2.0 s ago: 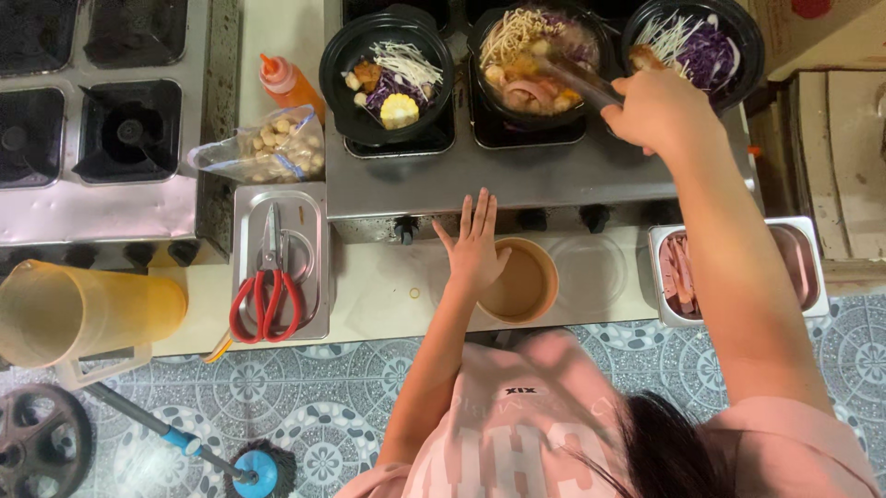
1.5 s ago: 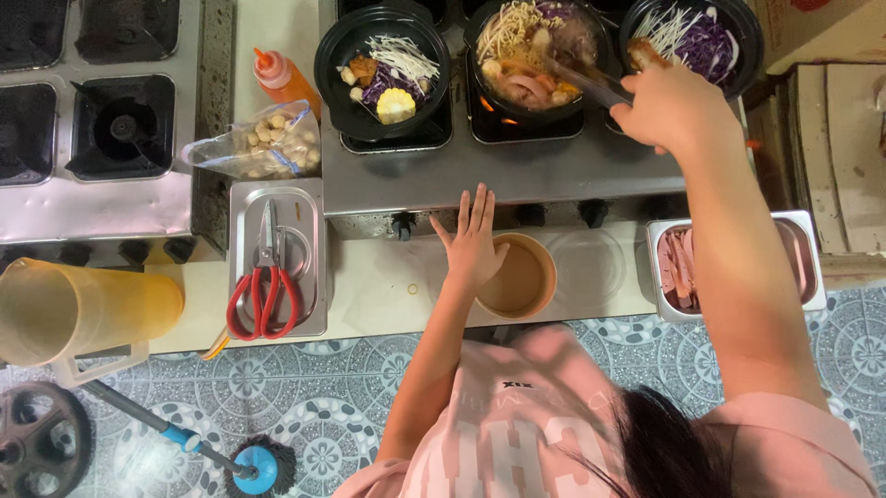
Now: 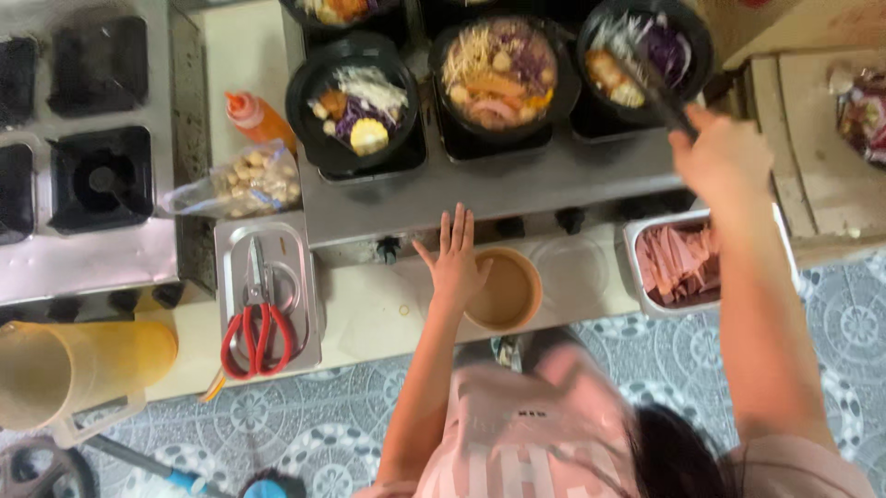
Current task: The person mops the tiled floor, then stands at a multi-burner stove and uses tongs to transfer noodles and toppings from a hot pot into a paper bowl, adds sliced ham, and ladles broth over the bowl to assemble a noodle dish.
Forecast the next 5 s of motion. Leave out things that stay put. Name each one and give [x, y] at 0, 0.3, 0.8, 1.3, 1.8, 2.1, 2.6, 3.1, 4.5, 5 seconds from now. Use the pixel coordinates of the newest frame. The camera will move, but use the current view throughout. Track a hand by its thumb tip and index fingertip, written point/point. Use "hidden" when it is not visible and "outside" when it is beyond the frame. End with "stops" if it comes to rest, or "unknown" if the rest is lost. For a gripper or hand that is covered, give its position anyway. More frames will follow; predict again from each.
metal tongs: [656, 91] [637, 74] [641, 70] [728, 165] hidden hidden hidden hidden hidden hidden
left hand: [488, 261]/[465, 211] [488, 263]/[462, 214] [526, 250]/[492, 216] [649, 368]/[652, 356] outside outside outside outside outside outside
right hand: [672, 137]/[688, 109] [662, 123]/[677, 104] [656, 125]/[684, 84] [739, 362]/[753, 364] outside outside outside outside unknown

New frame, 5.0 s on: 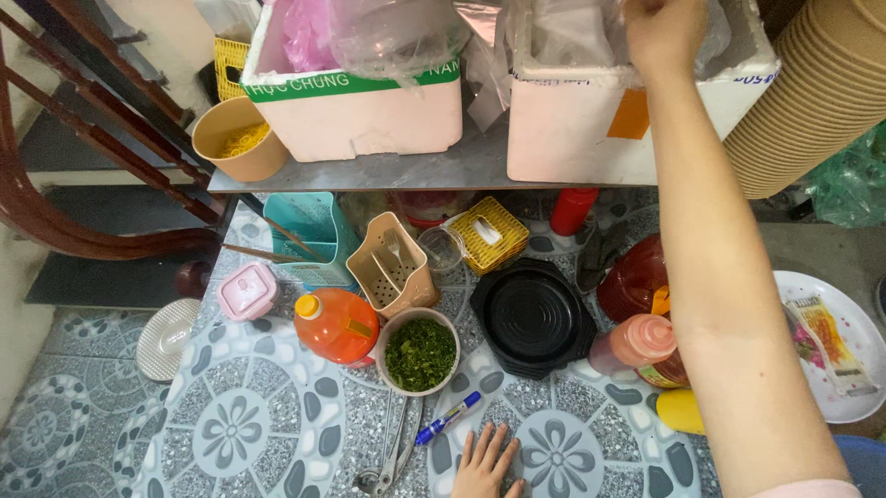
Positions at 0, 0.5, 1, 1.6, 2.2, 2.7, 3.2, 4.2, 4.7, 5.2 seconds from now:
clear plastic bag: hidden [702, 28] [471, 472] outside outside outside outside [370, 436] [403, 437] [399, 451]
bundle of clear plastic bags: [588, 30] [588, 30] hidden hidden hidden hidden hidden hidden [604, 51] [615, 80]
left hand: [524, 481]/[515, 437] [521, 478]/[514, 435] [449, 466]/[488, 451] outside outside outside outside [320, 435]/[323, 427] [362, 434]/[362, 432] [360, 439]/[363, 441]
right hand: [634, 2]/[644, 6] outside outside outside outside outside [382, 479]/[386, 482] unknown

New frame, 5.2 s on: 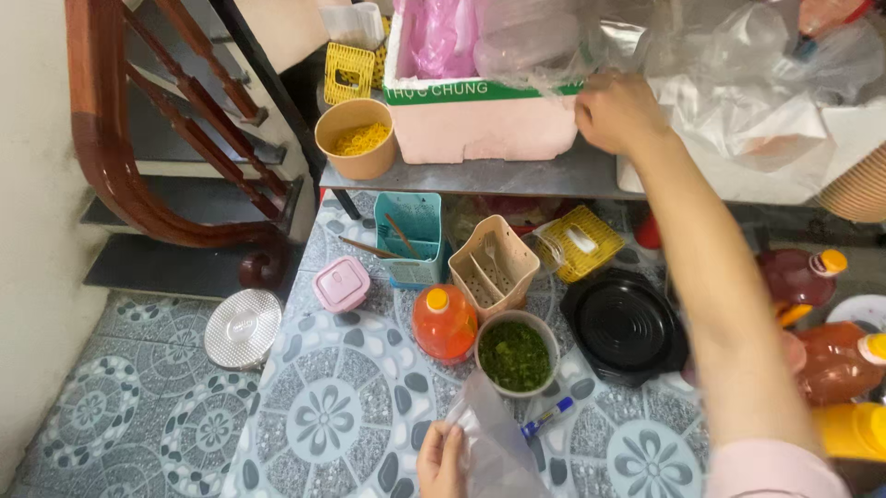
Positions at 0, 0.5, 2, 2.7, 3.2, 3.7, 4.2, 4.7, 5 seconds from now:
clear plastic bag: [493, 445] [477, 396] [459, 395] [356, 484] outside outside hidden hidden hidden
left hand: [453, 430]/[456, 433] [453, 409]/[451, 413] [443, 412]/[441, 416] [345, 442]/[370, 435] outside outside unknown
right hand: [583, 105]/[588, 106] [522, 73]/[529, 69] [518, 72]/[535, 76] [452, 308]/[448, 296] outside outside unknown

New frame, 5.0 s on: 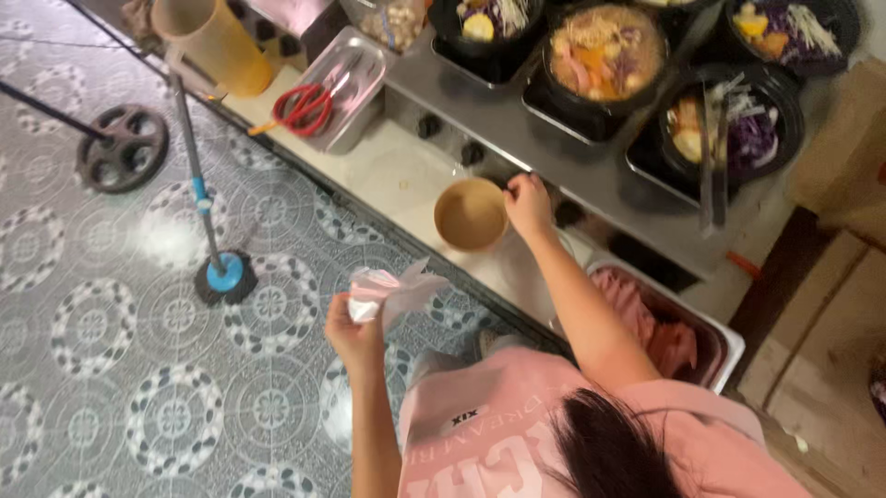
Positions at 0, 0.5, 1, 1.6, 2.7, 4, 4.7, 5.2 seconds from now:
metal tongs: [713, 159] [713, 159] [716, 169] [743, 179] [642, 98] [654, 89] [633, 112] [643, 130]
brown paper bowl: [471, 214] [471, 214] [471, 214] [486, 235] [502, 171] [505, 144] stops
clear plastic bag: [393, 292] [385, 130] [383, 154] [393, 159] stops
left hand: [378, 299]/[370, 297] [413, 212]/[419, 191] [427, 237]/[431, 205] [455, 234]/[460, 238] [469, 175]/[473, 177] [476, 159]/[471, 152] [480, 156]/[473, 151] [477, 149]/[467, 145]
right hand: [500, 185]/[508, 182] [528, 209]/[536, 223] [679, 238]/[721, 232] [729, 257]/[770, 254] [662, 129]/[684, 125] [683, 121]/[708, 108] [654, 138]/[667, 140] [653, 154]/[648, 165]

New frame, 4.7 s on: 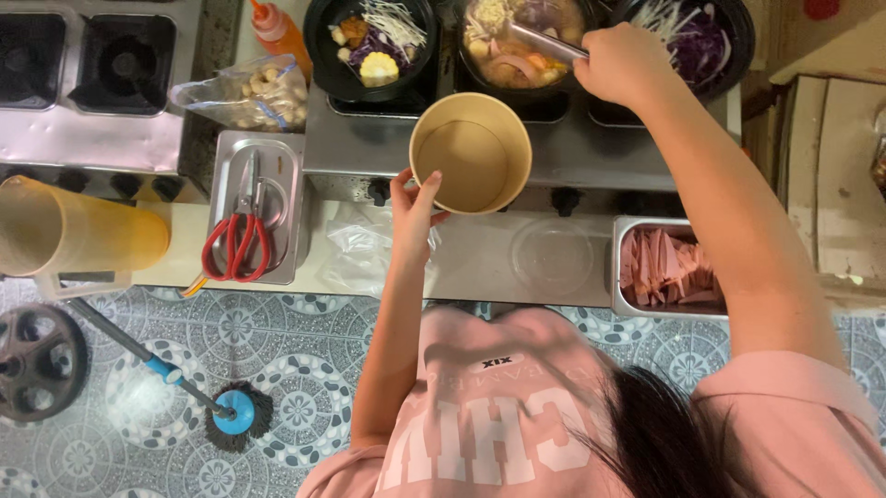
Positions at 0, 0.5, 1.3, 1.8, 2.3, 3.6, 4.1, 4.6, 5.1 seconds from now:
metal tongs: [548, 44] [574, 60] [633, 44] outside outside outside outside outside [555, 6]
brown paper bowl: [471, 154] [462, 148] [445, 74] [440, 25] [454, 9] [521, 43] [492, 52] [460, 63] [424, 89]
left hand: [434, 174]/[416, 169] [427, 168]/[406, 165] [425, 86]/[381, 86] [443, 34]/[366, 30] [465, 6]/[380, 8] [478, 73]/[458, 65] [452, 82]/[437, 82] [432, 91]/[403, 94] [401, 122]/[376, 126]
right hand: [582, 61]/[593, 54] [596, 78]/[593, 90] [648, 55]/[640, 79] outside/[678, 28] outside outside outside unknown

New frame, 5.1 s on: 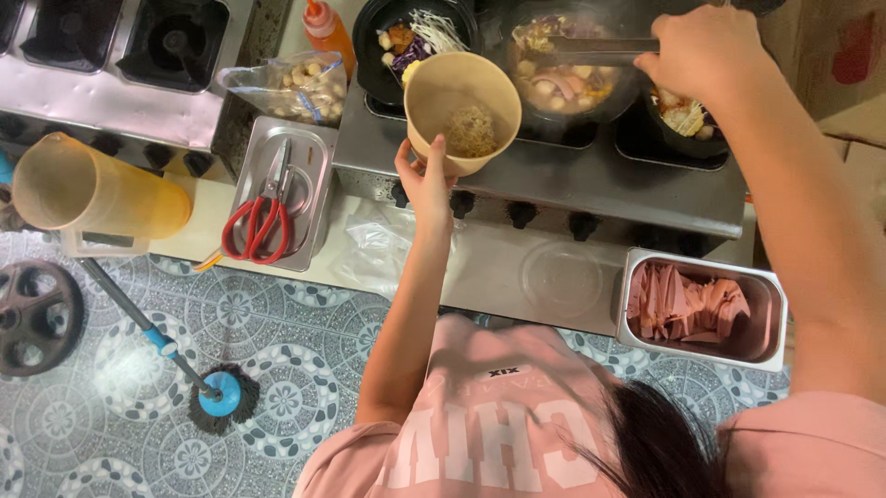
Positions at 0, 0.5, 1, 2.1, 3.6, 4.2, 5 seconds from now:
metal tongs: [598, 50] [604, 49] [585, 64] [654, 75] [588, 74] [641, 88] [704, 69]
brown paper bowl: [462, 111] [467, 122] [473, 129] [499, 132] [500, 143] [501, 145] [485, 107]
left hand: [438, 139]/[411, 138] [442, 149]/[414, 147] [448, 155]/[419, 153] [471, 156]/[442, 149] [462, 176]/[441, 154] [465, 176]/[442, 157] [463, 131]/[423, 121]
right hand: [641, 62]/[670, 41] [651, 67]/[675, 47] [619, 83]/[633, 72] [678, 110]/[677, 119] [617, 102]/[636, 104] [650, 116]/[664, 116] [711, 93]/[724, 93]

